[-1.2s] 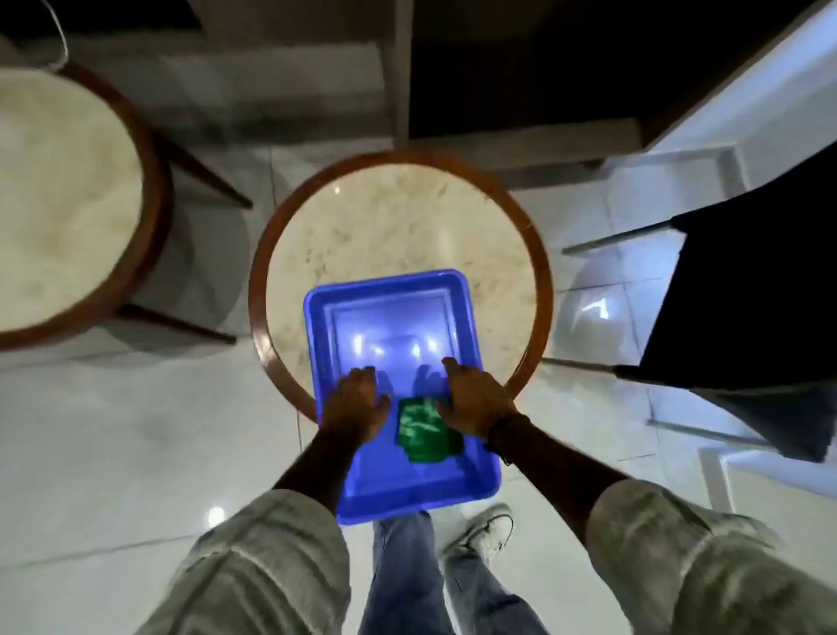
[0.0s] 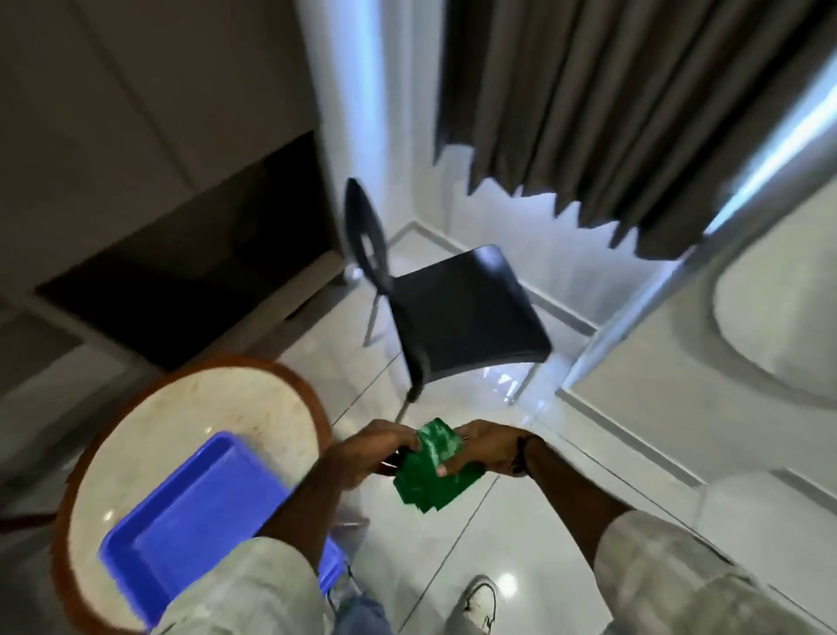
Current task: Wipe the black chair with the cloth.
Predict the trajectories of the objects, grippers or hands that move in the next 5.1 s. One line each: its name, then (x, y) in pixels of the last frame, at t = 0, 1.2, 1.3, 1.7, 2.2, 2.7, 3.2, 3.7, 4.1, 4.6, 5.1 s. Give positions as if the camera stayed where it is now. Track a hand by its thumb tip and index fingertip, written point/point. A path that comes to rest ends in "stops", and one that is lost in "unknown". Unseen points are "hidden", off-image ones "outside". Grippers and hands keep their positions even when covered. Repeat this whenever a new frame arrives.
green cloth: (435, 466) (461, 419) (451, 427) (422, 410) (416, 418) (418, 415) (416, 416) (463, 437) (521, 413) (545, 370) (544, 369)
left hand: (417, 455)/(423, 457) (450, 378)/(469, 386) (442, 375)/(454, 385) (439, 372)/(446, 377) (434, 369)/(442, 374) (439, 372)/(448, 378) (438, 372)/(446, 378) (441, 369)/(449, 376) (501, 361)/(510, 365) stops
right hand: (441, 480)/(439, 463) (455, 419)/(456, 425) (447, 426)/(447, 431) (417, 412)/(417, 412) (411, 421)/(411, 423) (415, 421)/(415, 420) (414, 422)/(414, 423) (455, 445)/(456, 443) (514, 419)/(515, 419) (537, 372)/(540, 374) (537, 377)/(539, 374)

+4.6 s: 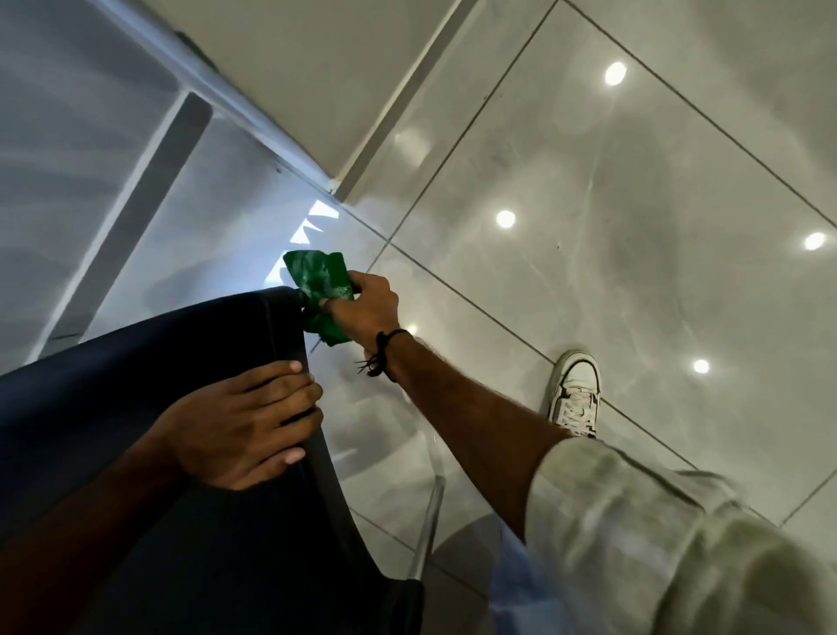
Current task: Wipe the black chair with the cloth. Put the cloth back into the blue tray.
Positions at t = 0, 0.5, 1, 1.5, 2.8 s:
green cloth: (322, 292) (320, 291) (327, 285) (418, 283) outside
left hand: (303, 436)/(313, 402) (303, 438)/(312, 405) (302, 432)/(309, 403) (326, 421)/(312, 402) outside
right hand: (324, 304)/(327, 288) (335, 299)/(325, 285) (341, 293)/(332, 288) (450, 274)/(414, 287) outside

